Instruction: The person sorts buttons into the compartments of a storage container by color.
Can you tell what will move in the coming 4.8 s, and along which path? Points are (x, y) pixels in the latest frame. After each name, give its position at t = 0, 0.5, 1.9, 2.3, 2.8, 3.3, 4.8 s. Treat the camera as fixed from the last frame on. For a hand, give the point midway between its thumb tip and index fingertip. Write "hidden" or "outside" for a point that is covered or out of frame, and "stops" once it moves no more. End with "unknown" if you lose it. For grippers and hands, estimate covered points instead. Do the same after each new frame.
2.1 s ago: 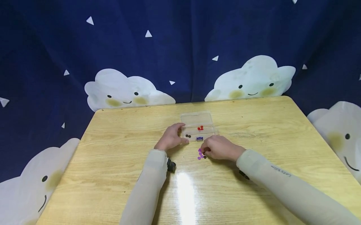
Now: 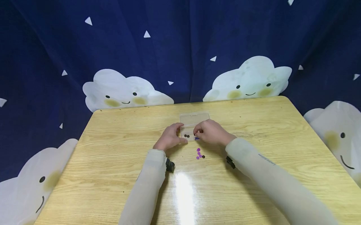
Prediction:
right hand: (197, 135) (197, 128) (192, 131) (193, 132) (193, 132) (194, 132) (206, 156)

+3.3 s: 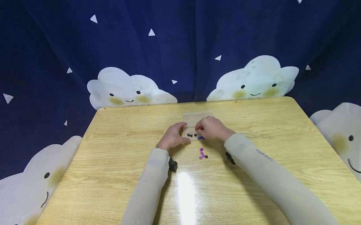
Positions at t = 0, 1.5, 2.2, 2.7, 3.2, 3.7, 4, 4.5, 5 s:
dark brown button: (206, 157) (206, 157) (206, 156) (205, 156) (205, 157) (205, 157) (204, 157) (203, 153) (203, 147)
right hand: (198, 131) (209, 157) (207, 157) (208, 157) (208, 159) (208, 158) (207, 158) (205, 153) (204, 146)

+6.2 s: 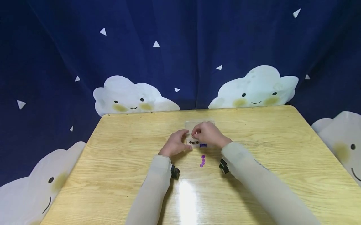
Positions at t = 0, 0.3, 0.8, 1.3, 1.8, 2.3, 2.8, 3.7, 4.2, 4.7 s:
right hand: (195, 137) (193, 137) (193, 139) (192, 140) (192, 140) (195, 140) (203, 148) (204, 156) stops

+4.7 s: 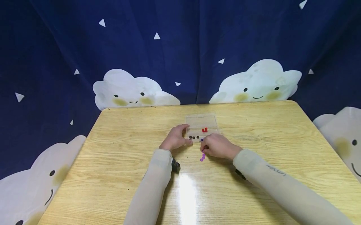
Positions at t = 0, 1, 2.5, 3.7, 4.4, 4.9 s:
purple button: (203, 151) (204, 150) (211, 134) stops
right hand: (204, 152) (205, 151) (213, 134) stops

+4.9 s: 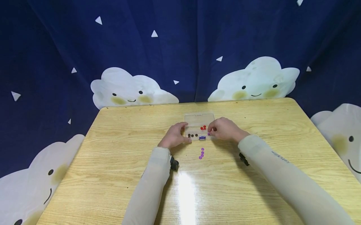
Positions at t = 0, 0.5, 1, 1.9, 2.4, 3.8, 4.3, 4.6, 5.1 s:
purple button: (202, 149) (202, 149) (202, 149) (202, 150) (201, 149) (202, 149) (204, 146) (206, 140) (209, 135)
right hand: (210, 133) (204, 139) (203, 147) (203, 149) (203, 150) (204, 150) (204, 146) (207, 141) (210, 135)

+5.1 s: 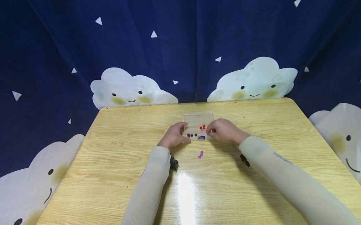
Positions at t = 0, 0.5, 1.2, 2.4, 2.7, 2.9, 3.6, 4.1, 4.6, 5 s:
right hand: (209, 135) (211, 131) (210, 132) (210, 132) (211, 132) (210, 133) (202, 142) (201, 147) (201, 150) (202, 151)

